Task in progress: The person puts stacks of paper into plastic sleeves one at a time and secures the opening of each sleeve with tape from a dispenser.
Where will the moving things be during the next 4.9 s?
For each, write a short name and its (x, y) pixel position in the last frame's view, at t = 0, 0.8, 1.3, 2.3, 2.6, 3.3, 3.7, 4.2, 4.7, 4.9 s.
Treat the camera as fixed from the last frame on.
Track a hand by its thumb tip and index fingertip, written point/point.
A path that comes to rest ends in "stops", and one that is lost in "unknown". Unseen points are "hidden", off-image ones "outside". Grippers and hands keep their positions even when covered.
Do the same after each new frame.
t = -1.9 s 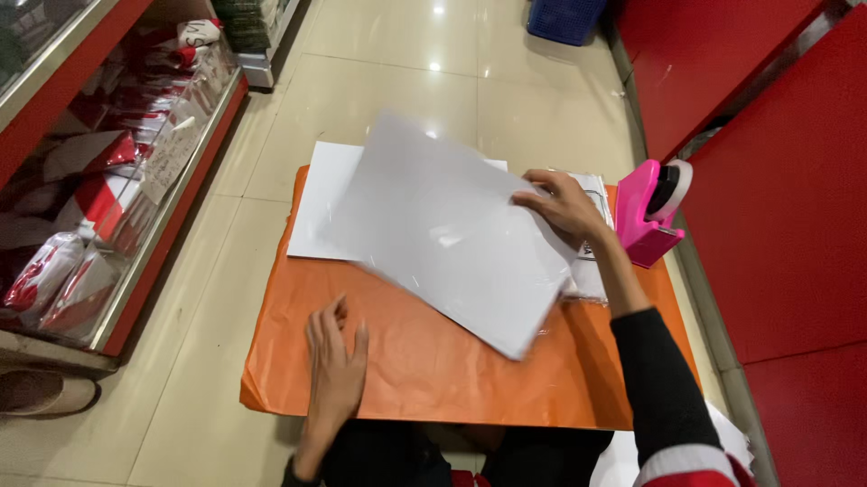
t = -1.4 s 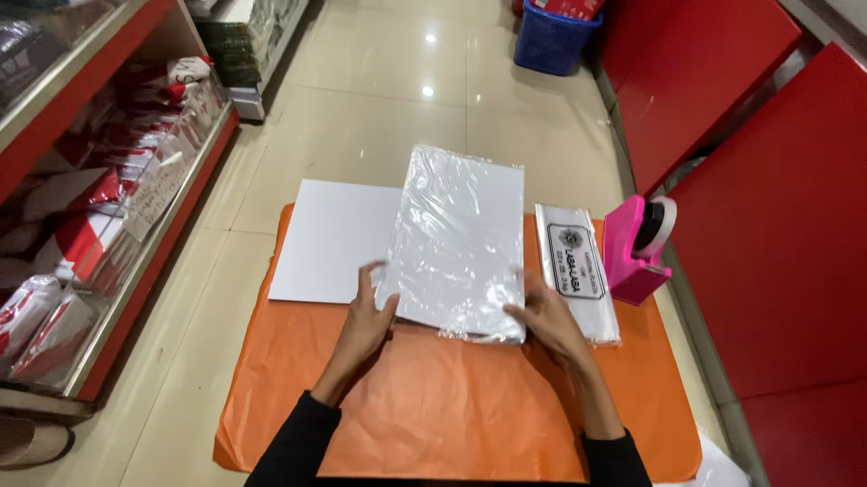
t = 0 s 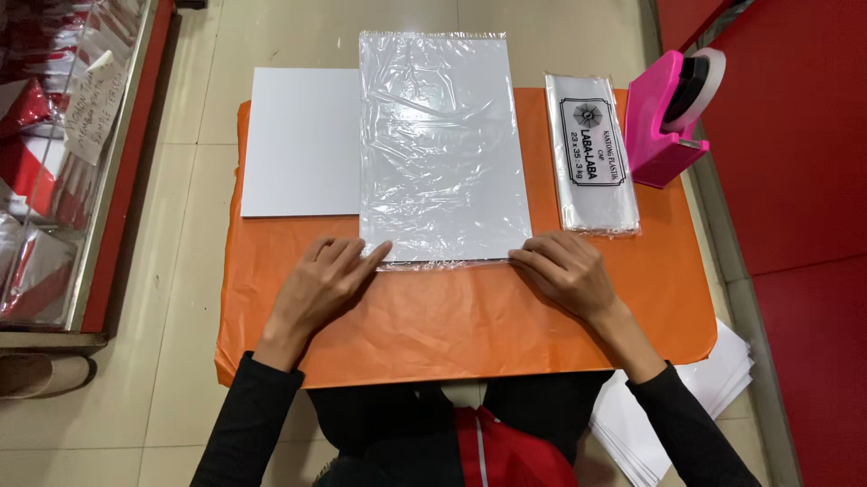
left hand: (365, 260)/(388, 246) (369, 271)/(359, 271) (369, 270)/(354, 274) (355, 260)/(349, 259) (422, 298)/(420, 263) (454, 297)/(453, 258) stops
right hand: (517, 256)/(513, 255) (525, 260)/(527, 263) (527, 260)/(533, 260) (491, 266)/(474, 257) (493, 266)/(475, 257) (741, 139)/(743, 136) (696, 125)/(695, 135) (679, 179)/(676, 178) (608, 186)/(610, 188) (479, 229)/(477, 229)

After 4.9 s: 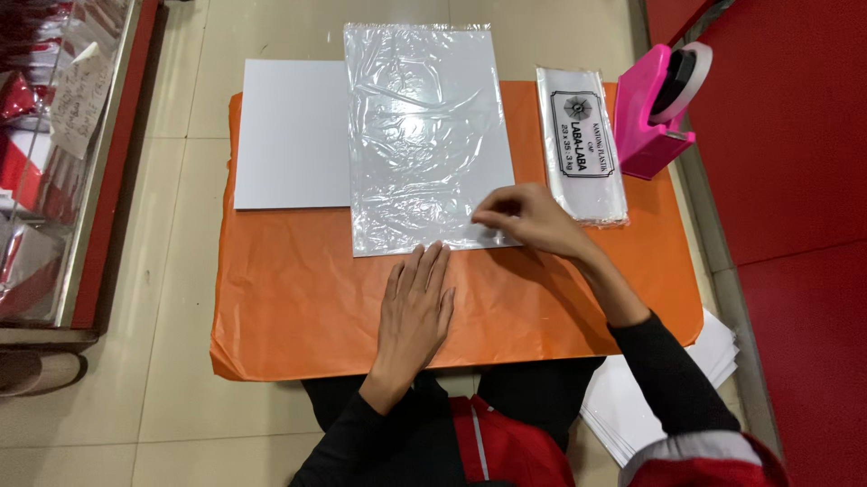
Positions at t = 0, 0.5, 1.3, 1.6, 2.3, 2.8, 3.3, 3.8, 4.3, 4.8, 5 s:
left hand: (453, 289)/(448, 252) (450, 290)/(440, 252) (450, 282)/(445, 241) (449, 281)/(444, 238) (449, 282)/(444, 241) (436, 279)/(432, 253) (438, 279)/(434, 252) (429, 280)/(430, 254) (496, 305)/(492, 267) stops
right hand: (473, 218)/(471, 218) (455, 240)/(464, 246) (452, 238)/(467, 244) (453, 242)/(471, 243) (509, 200)/(506, 194) (701, 120)/(683, 126) (677, 161)/(663, 166) (617, 167)/(618, 169) (459, 227)/(458, 228) (479, 245)/(488, 257) (475, 251)/(486, 261)

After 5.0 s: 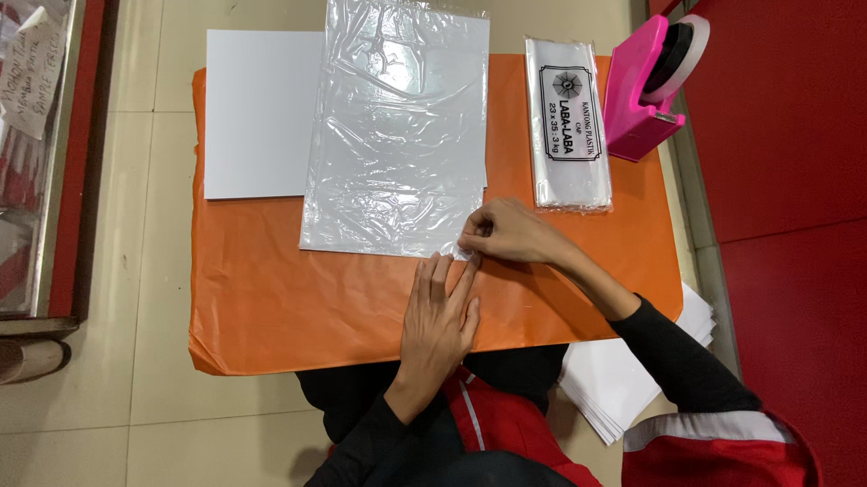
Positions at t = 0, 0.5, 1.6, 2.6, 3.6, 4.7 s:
paper stack in clear plastic sleeve: (400, 127) (400, 127) (401, 127) (401, 131) (442, 149) (443, 146)
left hand: (475, 296)/(475, 260) (476, 295)/(478, 261) (478, 296)/(482, 261) (457, 246)/(462, 246) (485, 273)/(501, 272) (488, 286)/(503, 274)
right hand: (458, 242)/(469, 251) (452, 249)/(467, 253) (476, 253)/(486, 247) (482, 235)/(474, 204) (685, 93)/(672, 115) (631, 149)/(626, 152)

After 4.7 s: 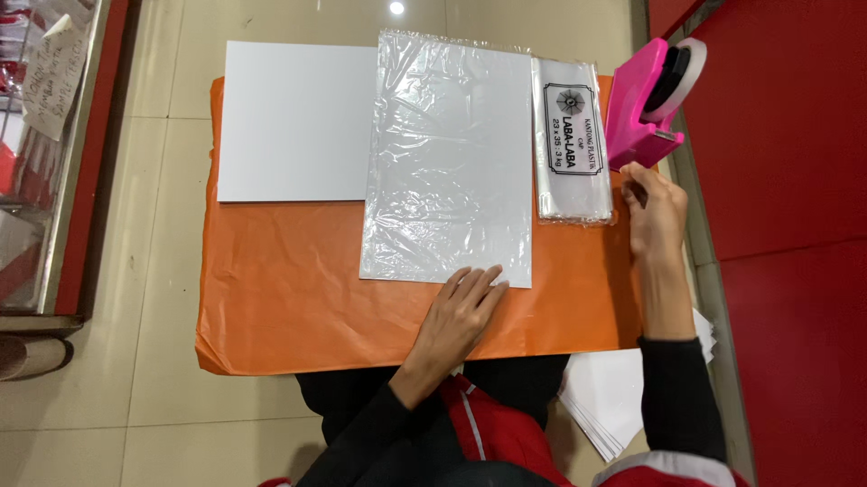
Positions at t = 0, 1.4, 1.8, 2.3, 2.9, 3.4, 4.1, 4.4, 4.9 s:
left hand: (490, 295)/(505, 284) (401, 305)/(397, 270) (396, 306)/(398, 270) (408, 303)/(409, 267) (411, 300)/(412, 261) (399, 302)/(404, 270) (385, 308)/(378, 272) (380, 304)/(371, 270) (380, 302)/(371, 266)
right hand: (631, 166)/(627, 170) (409, 272)/(422, 278) (417, 274)/(444, 266) (682, 114)/(691, 120) (675, 155)/(671, 161) (629, 160)/(624, 160) (387, 261)/(400, 271) (382, 265)/(399, 273) (391, 265)/(404, 266)

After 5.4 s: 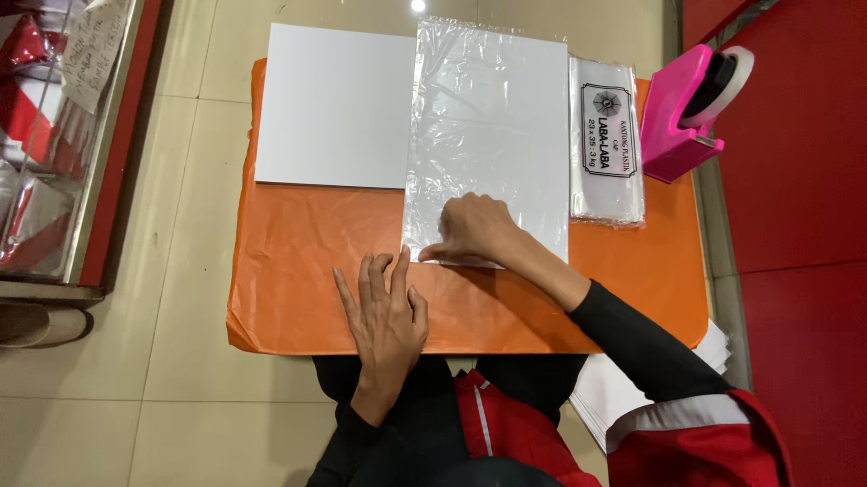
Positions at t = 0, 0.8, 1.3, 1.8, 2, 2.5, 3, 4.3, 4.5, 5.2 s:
paper stack in clear plastic sleeve: (489, 143) (476, 170) (649, 100) (568, 239) (567, 258) (693, 360) stops
loose white paper sheets: (347, 107) (347, 107) (347, 107) (347, 107) (347, 107) (347, 107) (443, 92) (430, 83) stops
left hand: (410, 290)/(405, 252) (422, 236)/(416, 210) (533, 162)/(473, 102) (505, 261)/(532, 236) (531, 294)/(523, 254) (643, 384)/(628, 371) (517, 190)/(523, 163) (497, 170)/(512, 152) (504, 174)/(500, 162) (493, 148)/(484, 154)
right hand: (428, 257)/(455, 249) (465, 232)/(463, 196) (657, 215)/(662, 202) (573, 276)/(599, 262) (575, 300)/(604, 292) (723, 220)/(720, 214) (525, 194)/(535, 144) (520, 178)/(526, 167) (526, 152)/(526, 155) (513, 185)/(528, 149)

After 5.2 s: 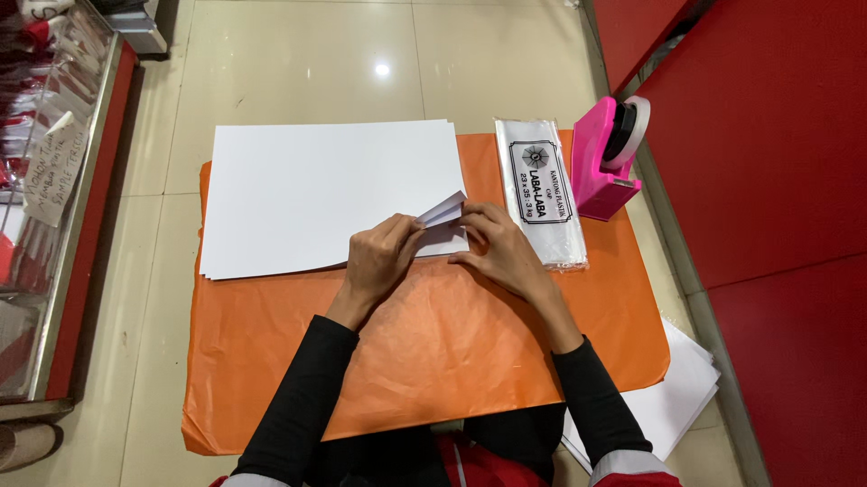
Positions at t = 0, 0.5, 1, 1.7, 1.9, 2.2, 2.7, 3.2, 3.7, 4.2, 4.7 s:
right hand: (448, 260)/(456, 225) (454, 244)/(458, 240) (455, 227)/(458, 229) (456, 257)/(464, 229) (461, 240)/(464, 233) (453, 235)/(457, 217) (455, 232)/(454, 222) (457, 228)/(455, 231) (454, 228)/(468, 209) (465, 218)/(458, 231) (469, 211)/(458, 233)

